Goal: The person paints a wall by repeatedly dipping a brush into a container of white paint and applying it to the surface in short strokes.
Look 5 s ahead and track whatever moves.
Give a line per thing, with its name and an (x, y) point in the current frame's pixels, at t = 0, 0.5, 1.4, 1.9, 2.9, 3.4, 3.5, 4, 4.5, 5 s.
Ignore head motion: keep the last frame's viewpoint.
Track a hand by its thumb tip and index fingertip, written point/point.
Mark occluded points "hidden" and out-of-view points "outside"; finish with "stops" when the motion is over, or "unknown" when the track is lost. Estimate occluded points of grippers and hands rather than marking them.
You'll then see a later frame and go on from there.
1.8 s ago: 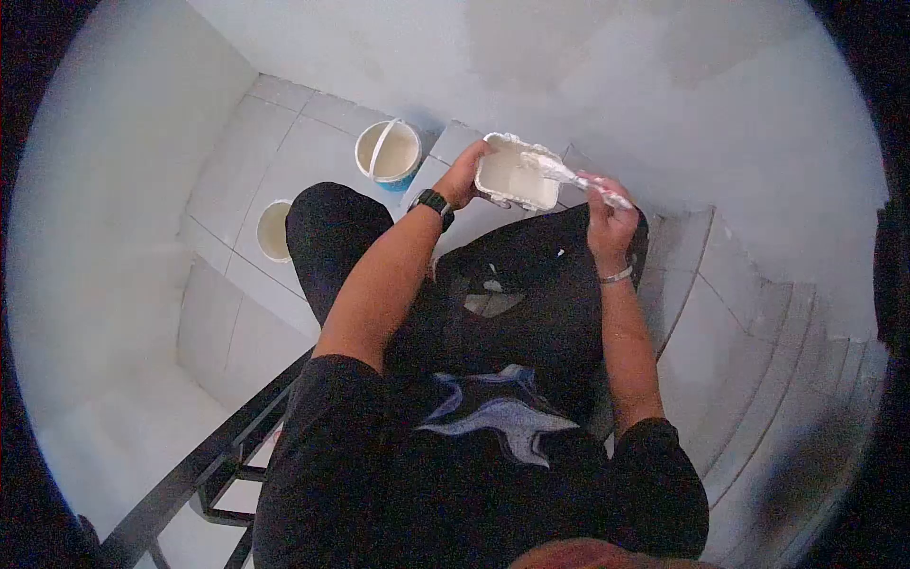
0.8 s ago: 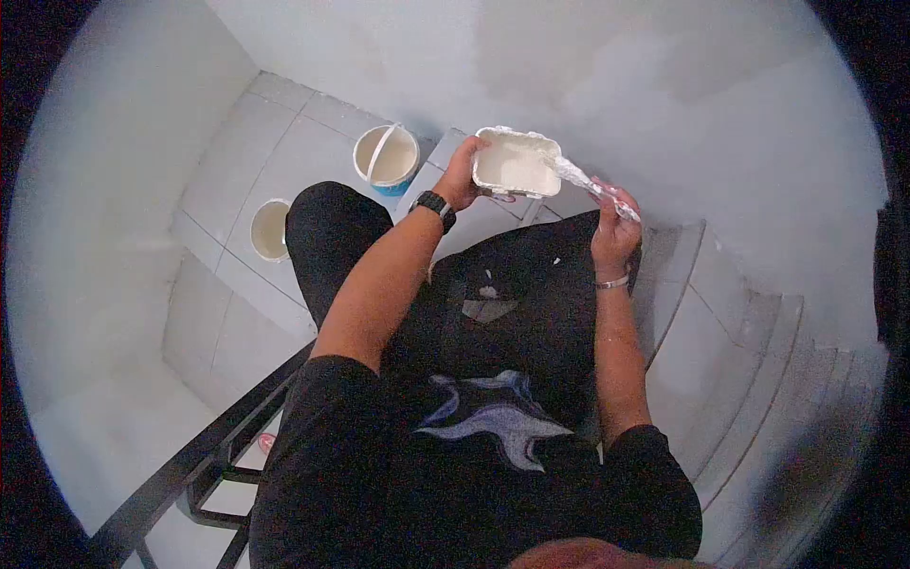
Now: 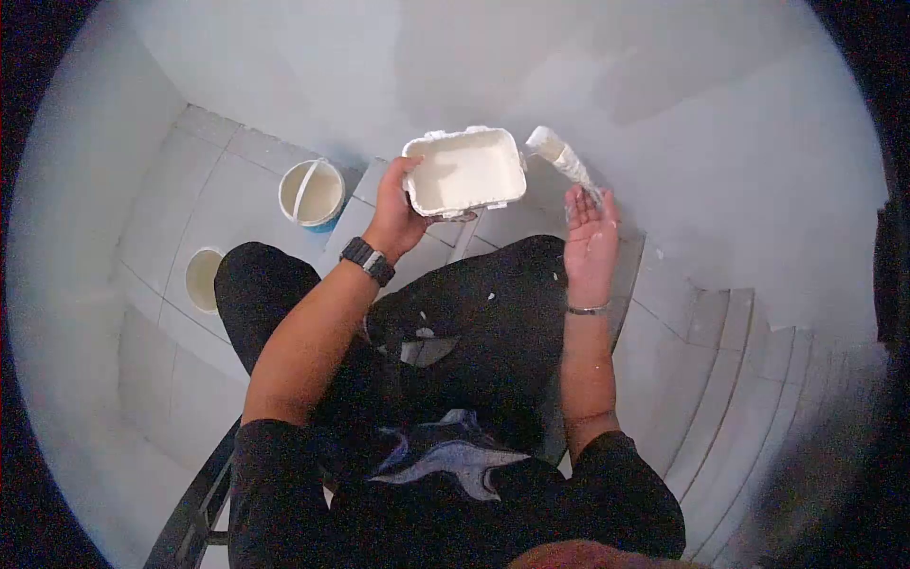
paint-covered paintbrush: (566, 161) (566, 185) (623, 158) (577, 186) (663, 165) (620, 145) (668, 142) (585, 158) (578, 173) (668, 159)
right hand: (613, 197)/(598, 189) (564, 204)/(571, 199) (635, 164)/(632, 160) (580, 194)/(583, 189) (668, 179)/(675, 173) (628, 156)/(631, 149) (667, 148)/(669, 142) (591, 165)/(594, 161) (579, 186)/(583, 179) (670, 174)/(675, 170)

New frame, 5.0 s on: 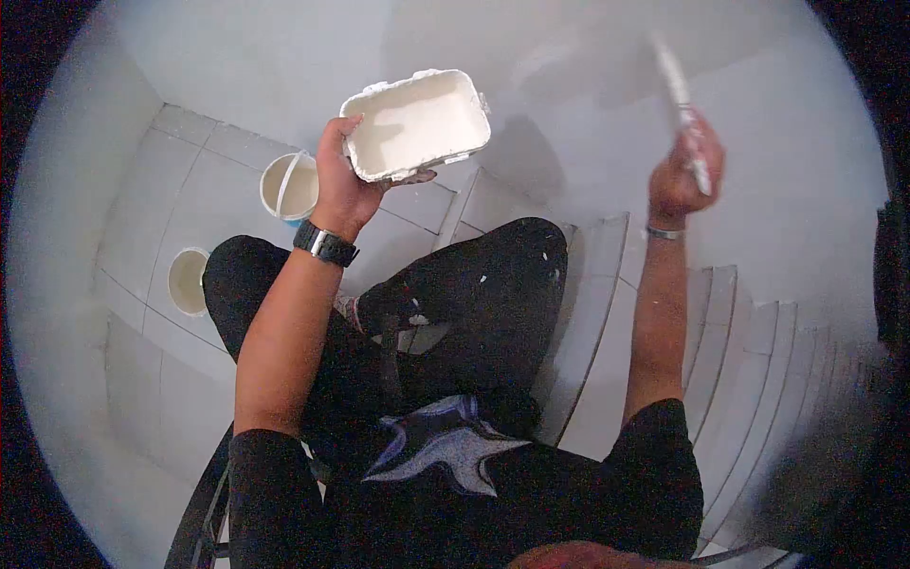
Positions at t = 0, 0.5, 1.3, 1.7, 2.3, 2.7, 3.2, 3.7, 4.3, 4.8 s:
white rectangular paint container: (415, 127) (417, 127) (430, 122) (428, 124) (433, 119) (429, 109) stops
paint-covered paintbrush: (682, 111) (575, 142) (488, 118) (521, 119) (608, 78) (559, 101) (615, 58) (706, 66) (641, 38) (530, 102)
left hand: (358, 114)/(401, 101) (360, 110)/(398, 101) (380, 89)/(416, 97) (377, 91)/(414, 99) (369, 94)/(414, 94) (360, 85)/(413, 83) (363, 93)/(413, 91) (363, 94)/(409, 86) stops
right hand: (686, 130)/(691, 125) (575, 156)/(579, 149) (511, 138)/(515, 121) (593, 115)/(576, 115) (664, 114)/(644, 108) (560, 114)/(567, 103) (618, 83)/(626, 74) (698, 77)/(704, 73) (649, 48)/(653, 38) (535, 109)/(540, 102)

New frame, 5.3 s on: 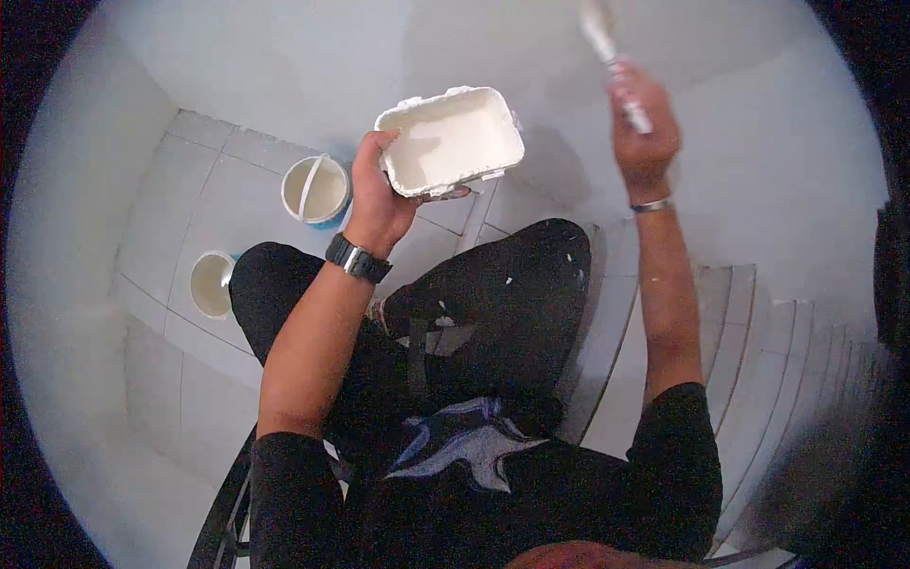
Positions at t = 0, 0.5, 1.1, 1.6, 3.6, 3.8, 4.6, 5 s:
white rectangular paint container: (449, 142) (445, 144) (448, 143) (449, 147) (432, 148) (406, 133) (417, 161) (442, 171)
paint-covered paintbrush: (614, 64) (673, 60) (586, 86) (554, 121) (484, 182) (496, 179) (541, 166) (562, 160)
left hand: (393, 129)/(431, 116) (392, 131)/(432, 119) (393, 130)/(434, 117) (396, 136)/(436, 123) (385, 141)/(423, 134) (386, 144)/(388, 132) (417, 190)/(394, 144) (397, 149)/(420, 139)
right hand: (615, 87)/(623, 78) (669, 64)/(678, 57) (589, 96)/(596, 86) (551, 146)/(554, 136) (487, 202)/(488, 186) (488, 206)/(489, 204) (518, 189)/(512, 189) (591, 171)/(584, 165)

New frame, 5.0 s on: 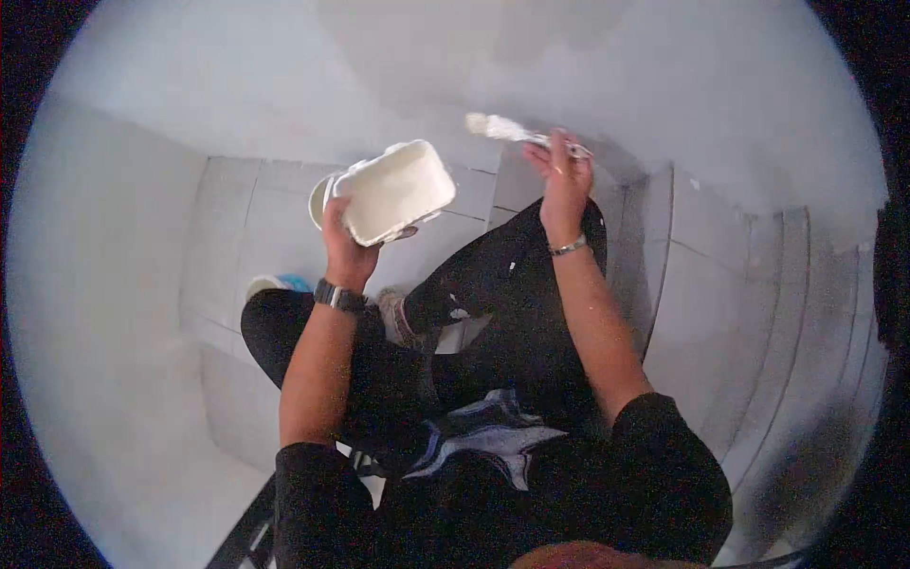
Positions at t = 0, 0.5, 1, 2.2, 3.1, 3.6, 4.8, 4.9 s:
white rectangular paint container: (394, 192) (407, 182) (386, 175) (397, 169) (307, 112) stops
paint-covered paintbrush: (522, 135) (467, 187) (392, 173) (483, 198) (507, 43) (492, 94) (481, 131) (487, 116)
left hand: (339, 193)/(368, 168) (359, 161)/(397, 157) (342, 149)/(377, 149) (352, 151)/(392, 148) (255, 129)/(297, 98) stops
right hand: (556, 137)/(550, 132) (486, 213)/(489, 191) (408, 195)/(403, 172) (495, 218)/(483, 222) (499, 68)/(494, 87) (487, 105)/(488, 122) (480, 131)/(471, 148) (485, 124)/(479, 144)

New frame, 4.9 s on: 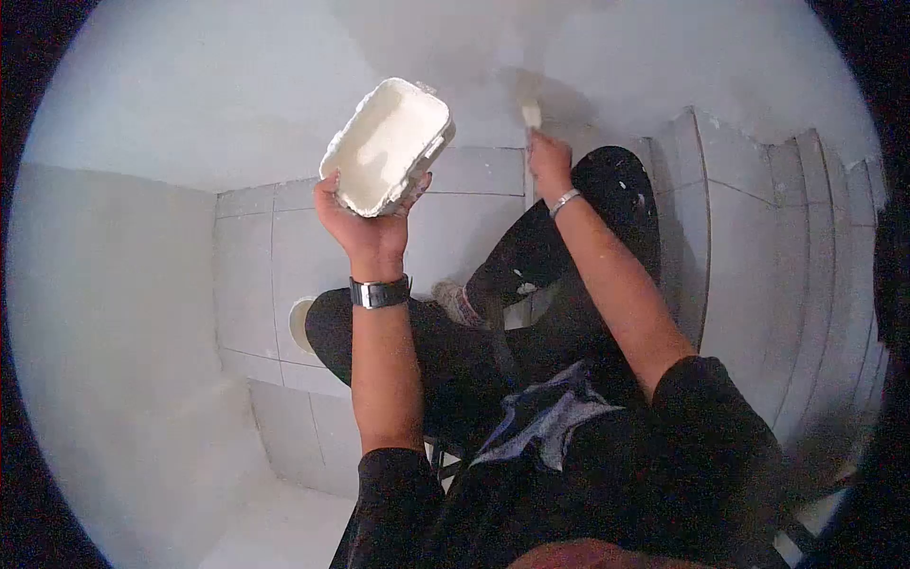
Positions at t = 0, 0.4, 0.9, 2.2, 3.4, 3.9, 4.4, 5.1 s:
white rectangular paint container: (387, 148) (386, 149) (386, 149) (403, 172) (387, 180) (377, 181) stops
paint-covered paintbrush: (532, 121) (538, 56) (542, 74) (411, 168) (472, 167) (525, 144) (515, 119) (512, 103)
left hand: (338, 173)/(364, 135) (335, 173)/(364, 136) (336, 174)/(362, 136) (344, 168)/(385, 148) (334, 195)/(378, 160) (331, 216)/(357, 167) (335, 211)/(357, 163) (333, 207)/(358, 160)
right hand: (532, 128)/(529, 148) (542, 79)/(540, 95) (544, 84)/(540, 99) (487, 170)/(446, 147) (520, 186)/(503, 204) (531, 154)/(520, 168) (516, 133)/(512, 145) (513, 122)/(504, 130)

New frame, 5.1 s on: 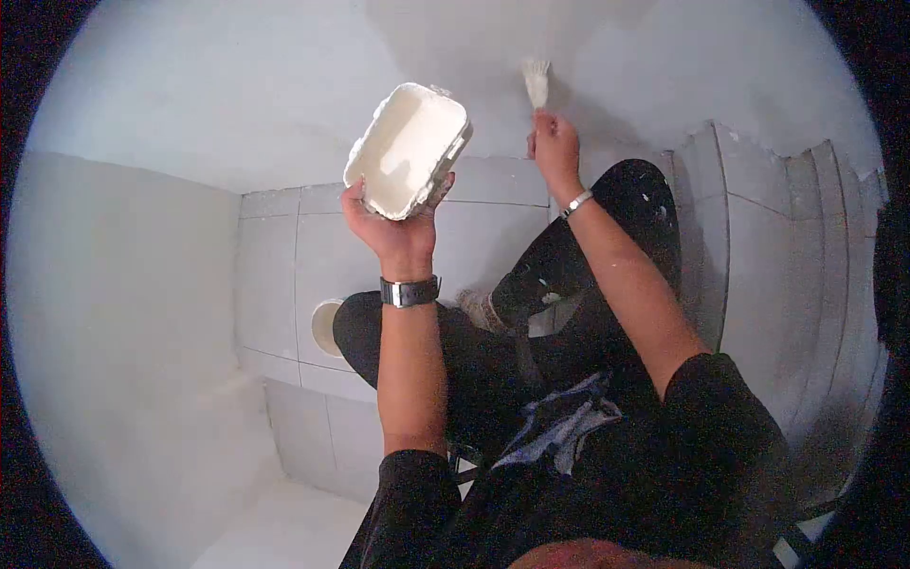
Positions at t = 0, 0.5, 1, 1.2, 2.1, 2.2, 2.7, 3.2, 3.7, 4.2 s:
paint-covered paintbrush: (537, 94) (554, 43) (531, 136) (532, 76) (569, 42) (560, 38) (536, 103) (532, 115) (554, 29) (541, 109)
right hand: (539, 112)/(530, 121) (556, 63)/(545, 80) (530, 138)/(522, 155) (531, 89)/(524, 102) (566, 60)/(553, 74) (567, 52)/(555, 62) (533, 108)/(529, 124) (529, 132)/(525, 142) (557, 49)/(544, 66) (544, 120)/(535, 135)

